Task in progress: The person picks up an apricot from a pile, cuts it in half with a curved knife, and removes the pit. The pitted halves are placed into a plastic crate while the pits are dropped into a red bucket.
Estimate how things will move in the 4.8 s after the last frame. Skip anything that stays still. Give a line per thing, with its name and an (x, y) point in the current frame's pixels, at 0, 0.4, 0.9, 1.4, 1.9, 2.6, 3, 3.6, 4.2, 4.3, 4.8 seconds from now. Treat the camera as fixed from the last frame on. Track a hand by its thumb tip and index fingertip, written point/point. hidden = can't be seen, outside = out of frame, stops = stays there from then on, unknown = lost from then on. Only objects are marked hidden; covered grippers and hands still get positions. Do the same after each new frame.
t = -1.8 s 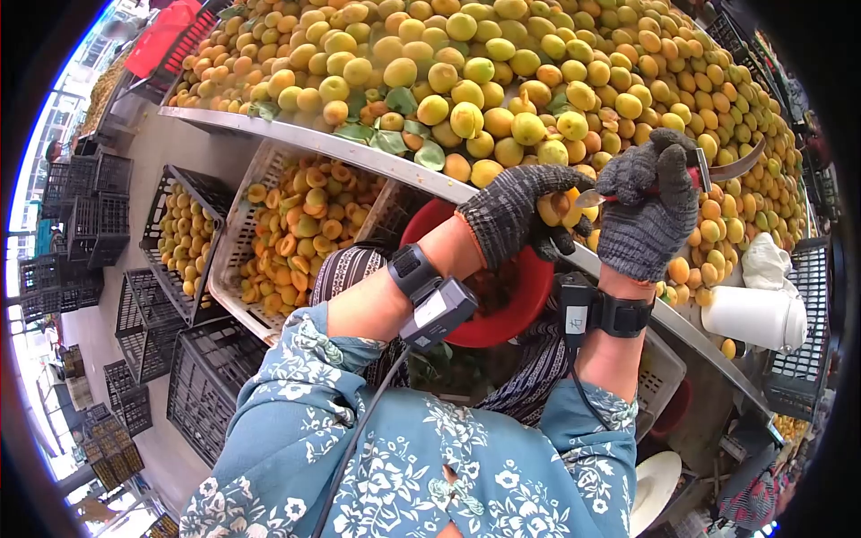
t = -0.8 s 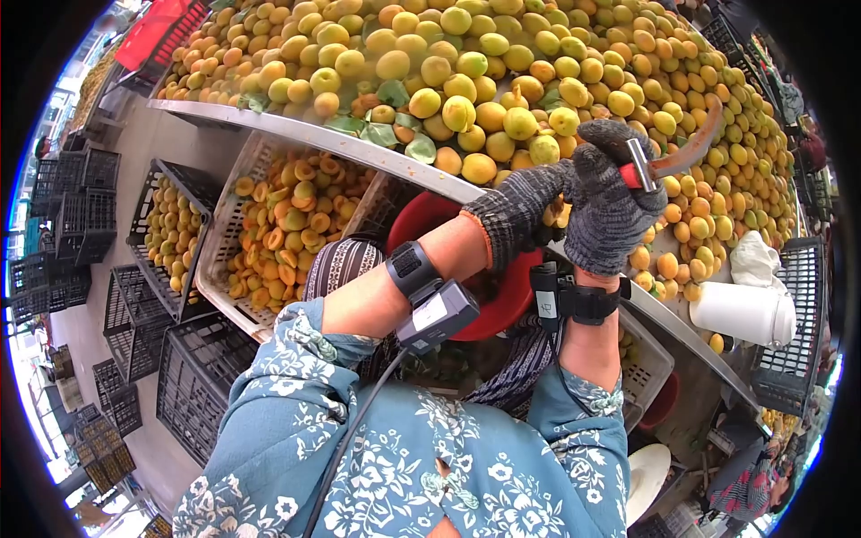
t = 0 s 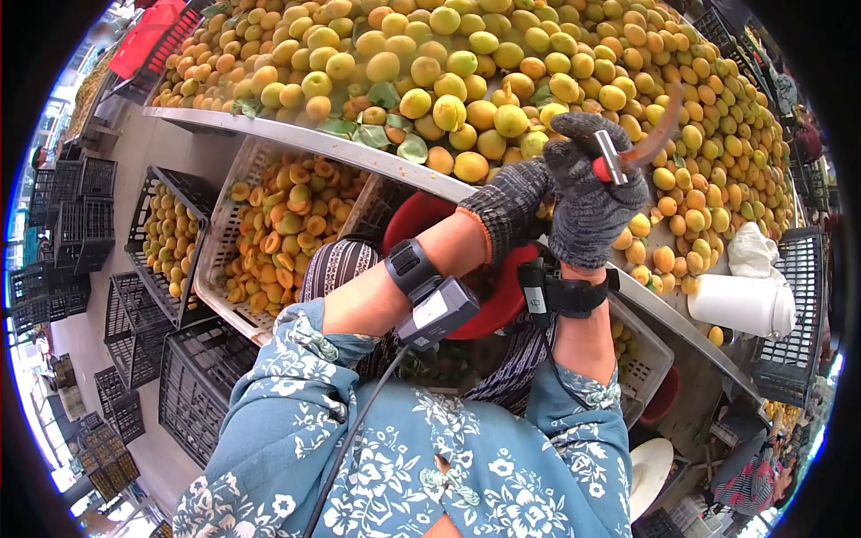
curved knife with red handle: (623, 159) (671, 157) (657, 157) (667, 152) (558, 150) (532, 160) (620, 145) (495, 222) (627, 146) (636, 150) (647, 156)
apricot half: (546, 210) (551, 203) (549, 206) (543, 183) (526, 172) (519, 170) (511, 155) (249, 192) hidden hidden hidden
left hand: (552, 226)/(565, 181) (549, 157)/(552, 173) (559, 163)/(566, 175) (540, 130)/(547, 163) (545, 150)/(545, 145) (519, 136)/(531, 149) (497, 96)/(527, 131) (235, 156)/(260, 166) (452, 93)/(450, 79) (491, 112)/(491, 86) (477, 127)/(483, 90)
right hand: (558, 144)/(567, 122) (641, 137)/(619, 123) (645, 142)/(624, 132) (623, 145)/(616, 130) (532, 181)/(541, 139) (526, 172)/(535, 152) (568, 155)/(577, 142) (495, 255)/(482, 227) (593, 142)/(586, 134) (603, 143)/(596, 135) (615, 152)/(611, 144)

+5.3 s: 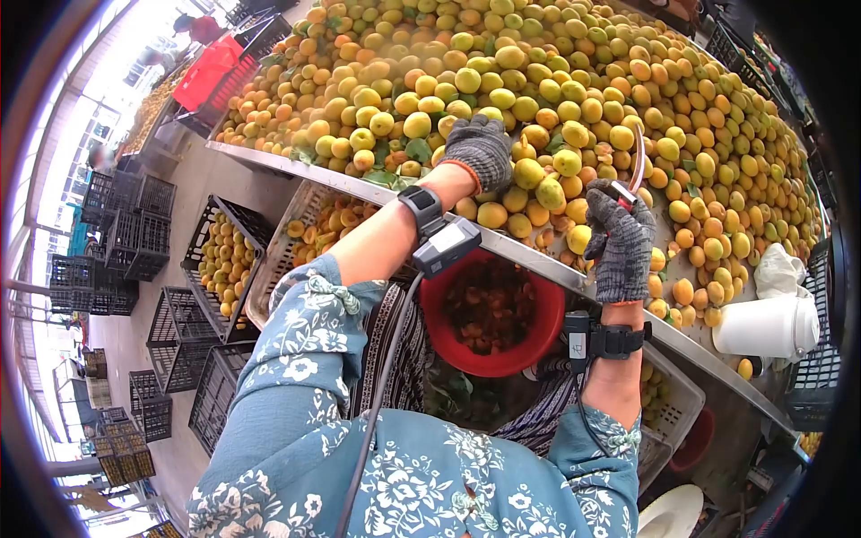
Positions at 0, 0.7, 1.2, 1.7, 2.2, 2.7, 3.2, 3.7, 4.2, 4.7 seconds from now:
curved knife with red handle: (628, 191) (624, 193) (559, 188) (539, 191) (540, 178) (540, 186) (523, 157) hidden hidden hidden
yellow-orange apricot: hidden hidden (499, 145) (503, 152) (517, 169) (519, 170) (522, 184) (505, 244) (453, 375) (369, 428)
left hand: (505, 165)/(500, 148) (508, 177)/(498, 144) (500, 161)/(507, 125) (500, 156)/(511, 136) (523, 176)/(527, 148) (525, 164)/(531, 159) (520, 171)/(534, 169) (491, 227)/(511, 215) (421, 354)/(457, 349) (349, 422)/(375, 406)
right hand: (596, 192)/(597, 185) (592, 195)/(593, 186) (559, 200)/(547, 199) (531, 202)/(528, 202) (524, 198)/(526, 190) (526, 204)/(527, 190) (520, 212)/(519, 198) (499, 271)/(505, 247) (451, 394)/(456, 366) (360, 458)/(365, 433)

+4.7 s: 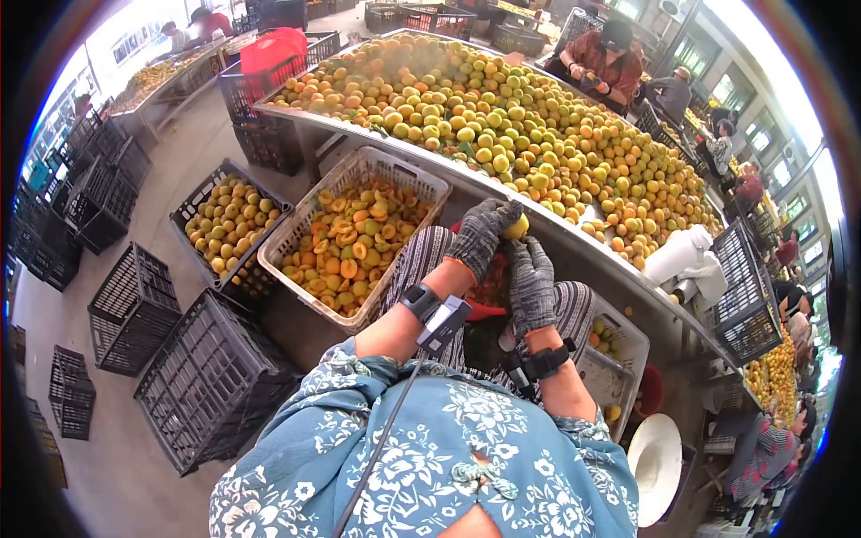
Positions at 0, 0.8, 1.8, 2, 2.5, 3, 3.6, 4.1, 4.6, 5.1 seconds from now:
curved knife with red handle: hidden hidden (530, 236) (527, 237) (536, 235) hidden hidden (543, 242) (579, 262) (609, 280)
yellow-orange apricot: (514, 225) (521, 213) (526, 230) (523, 232) (532, 231) (535, 229) (541, 238) (540, 237) (541, 244) (513, 224)
left hand: (516, 206)/(518, 210) (508, 201)/(518, 210) (525, 205)/(528, 222) (523, 212)/(526, 222) (530, 212)/(535, 223) (530, 207)/(537, 227) (543, 218)/(542, 228) (535, 216)/(543, 239) (542, 221)/(545, 232) (517, 207)/(521, 209)
right hand: (514, 240)/(506, 236) (517, 231)/(510, 224) (528, 246)/(532, 244) (523, 244)/(524, 241) (532, 242)/(527, 241) (536, 247)/(539, 246) (539, 253)/(543, 251) (541, 254)/(545, 249) (537, 254)/(534, 251) (598, 285)/(594, 287)

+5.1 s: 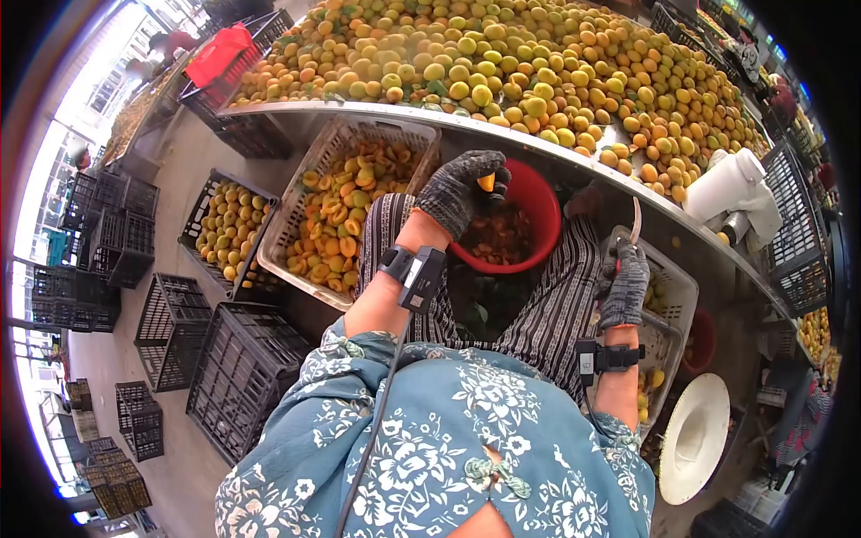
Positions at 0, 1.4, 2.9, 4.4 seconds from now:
curved knife with red handle: (635, 234) (497, 200) (534, 198) (598, 217)
yellow-orange apricot: (487, 180) (446, 180) hidden hidden
apricot half: hidden hidden (512, 213) (569, 227)
left hand: (486, 157)/(496, 156) (431, 157)/(443, 164) (316, 170)/(321, 161) (519, 252)/(521, 240)
right hand: (620, 241)/(615, 245) (495, 199)/(501, 197) (530, 201)/(513, 208) (583, 232)/(568, 223)

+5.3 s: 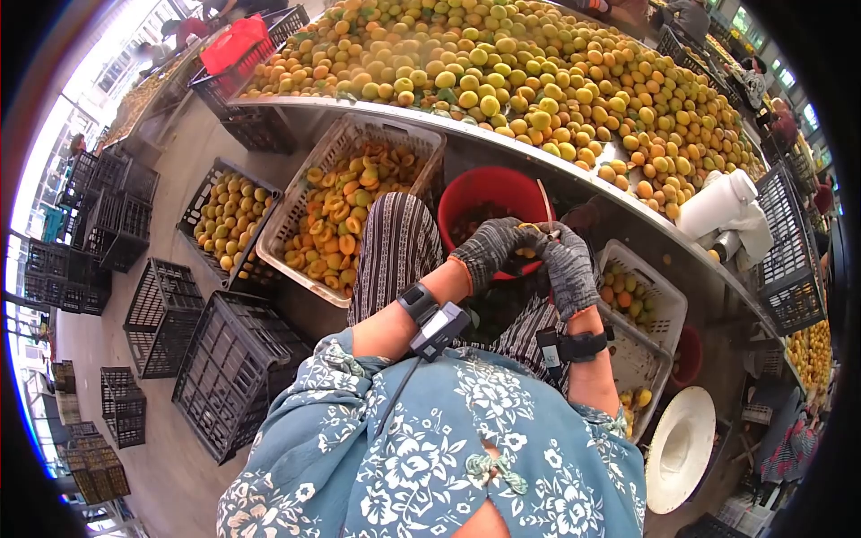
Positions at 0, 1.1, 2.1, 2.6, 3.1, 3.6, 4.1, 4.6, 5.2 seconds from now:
curved knife with red handle: (550, 222) (649, 216) (630, 218) (648, 211) (624, 212) (551, 219) (575, 202) (551, 221) (493, 222)
apricot half: (530, 237) (553, 258) (555, 263) (556, 259) (545, 256) (526, 225) (502, 214) (322, 188) hidden
left hand: (539, 232)/(539, 237) (547, 225)/(564, 242) (561, 223)/(572, 239) (556, 217)/(562, 235) (549, 214)/(560, 232) (525, 192)/(533, 210) (493, 178)/(501, 199) (321, 147)/(316, 143) (437, 158)/(441, 163)
right hand: (533, 230)/(531, 226) (619, 202)/(614, 188) (594, 205)/(596, 192) (632, 193)/(615, 189) (617, 196)/(601, 197) (538, 224)/(538, 211) (544, 212)/(541, 211) (531, 237)/(534, 224) (484, 226)/(496, 211)

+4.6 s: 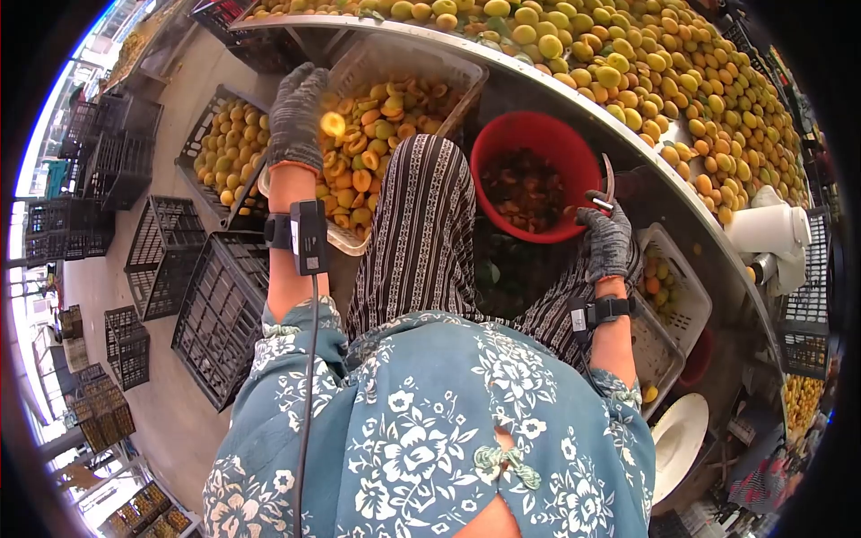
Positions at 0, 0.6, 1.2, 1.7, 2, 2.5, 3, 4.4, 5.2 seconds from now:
curved knife with red handle: (607, 198) (531, 175) (552, 170) (574, 165) (590, 174) (610, 194) (587, 206) (576, 202) (572, 208)
left hand: (332, 74)/(327, 68) (485, 100)/(490, 107) (475, 111)/(480, 119) (509, 97)/(512, 104) (510, 91)/(510, 98) (411, 1)/(417, 7) (424, 6)/outside (419, 2)/outside outside
right hand: (580, 210)/(586, 196) (521, 178)/(536, 163) (508, 185)/(510, 183) (559, 172)/(553, 175) (571, 179)/(571, 172) (591, 199)/(592, 199) (584, 213)/(579, 214) (572, 210)/(569, 211) (569, 217)/(567, 218)

